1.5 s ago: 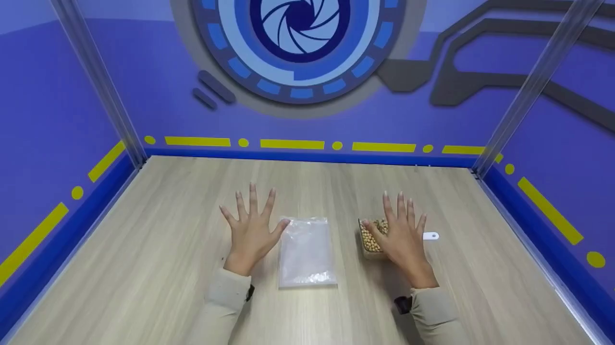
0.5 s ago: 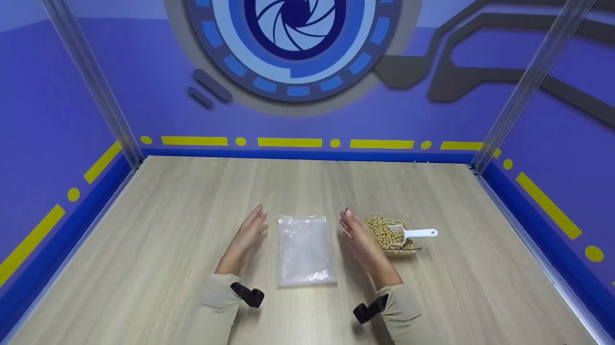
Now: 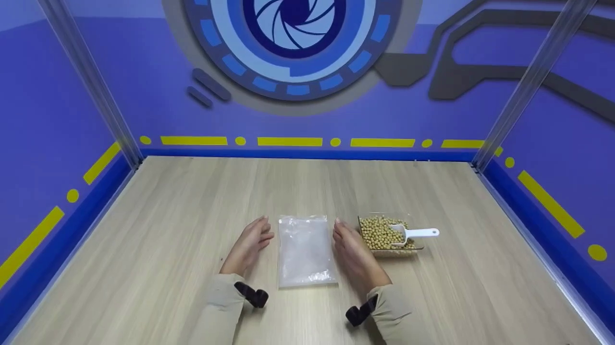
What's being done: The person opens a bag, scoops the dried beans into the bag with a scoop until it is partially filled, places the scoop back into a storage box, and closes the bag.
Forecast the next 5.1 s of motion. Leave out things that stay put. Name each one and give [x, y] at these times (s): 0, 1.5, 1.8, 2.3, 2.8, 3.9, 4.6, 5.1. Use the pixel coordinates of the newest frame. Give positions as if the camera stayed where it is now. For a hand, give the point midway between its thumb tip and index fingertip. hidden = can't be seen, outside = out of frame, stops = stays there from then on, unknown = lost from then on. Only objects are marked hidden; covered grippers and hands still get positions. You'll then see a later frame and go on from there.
left hand: [269, 222] [285, 244] [285, 243] [287, 236] [289, 223] [305, 215] [309, 214] [307, 202]
right hand: [341, 226] [327, 244] [328, 244] [328, 244] [331, 235] [344, 211] [345, 222] [345, 224]

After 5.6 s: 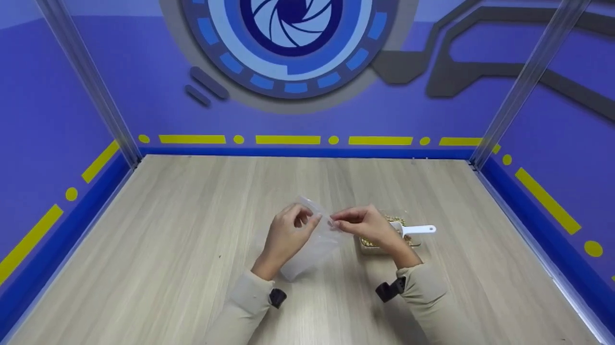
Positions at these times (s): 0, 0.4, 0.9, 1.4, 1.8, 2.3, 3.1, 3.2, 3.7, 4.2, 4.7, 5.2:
clear plastic zip bag: [309, 241] [306, 244] [302, 244] [300, 241] [300, 241] [300, 242] [300, 245] [300, 245] [302, 250] [303, 255] stops
left hand: [320, 221] [326, 225] [325, 228] [325, 230] [324, 230] [323, 232] [322, 233] [322, 233] [320, 236] [320, 240] [319, 243] [321, 246]

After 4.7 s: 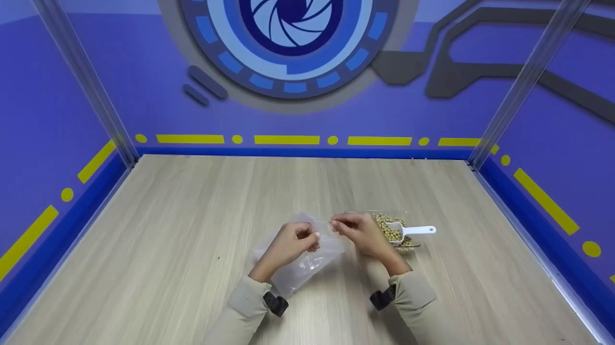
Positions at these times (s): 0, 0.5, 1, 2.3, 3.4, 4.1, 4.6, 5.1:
clear plastic zip bag: [304, 258] [304, 260] [305, 261] [307, 247] [312, 248] [311, 253] stops
left hand: [320, 244] [321, 247] [322, 252] [319, 263] [317, 237] [326, 224] [329, 231] [330, 231]

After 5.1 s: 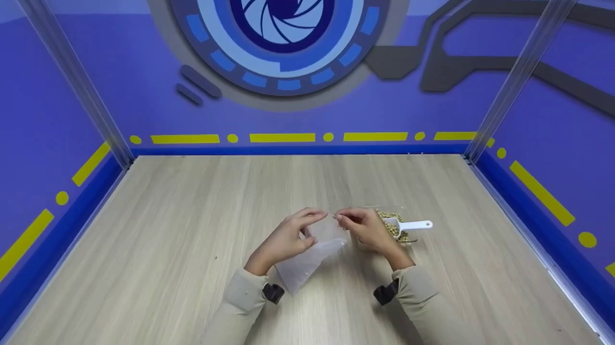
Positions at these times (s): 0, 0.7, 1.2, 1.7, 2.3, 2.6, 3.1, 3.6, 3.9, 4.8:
left hand: [326, 228] [323, 234] [320, 233] [318, 233] stops
right hand: [340, 221] [338, 222] [348, 217] [377, 213] [398, 224] [401, 228] [404, 235] stops

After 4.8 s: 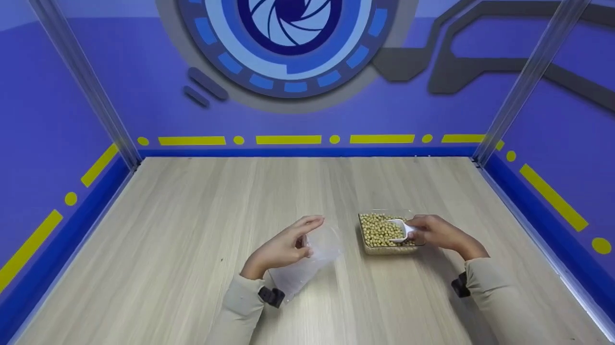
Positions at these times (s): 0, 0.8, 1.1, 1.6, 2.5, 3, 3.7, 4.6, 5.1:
white plastic scoop: [399, 229] [398, 229] [398, 229] [397, 228] [394, 227] [394, 227] [392, 221] [363, 224] [348, 226]
right hand: [408, 238] [408, 235] [408, 234] [409, 233] [409, 233] [409, 233] [407, 227] [381, 228] [366, 229]

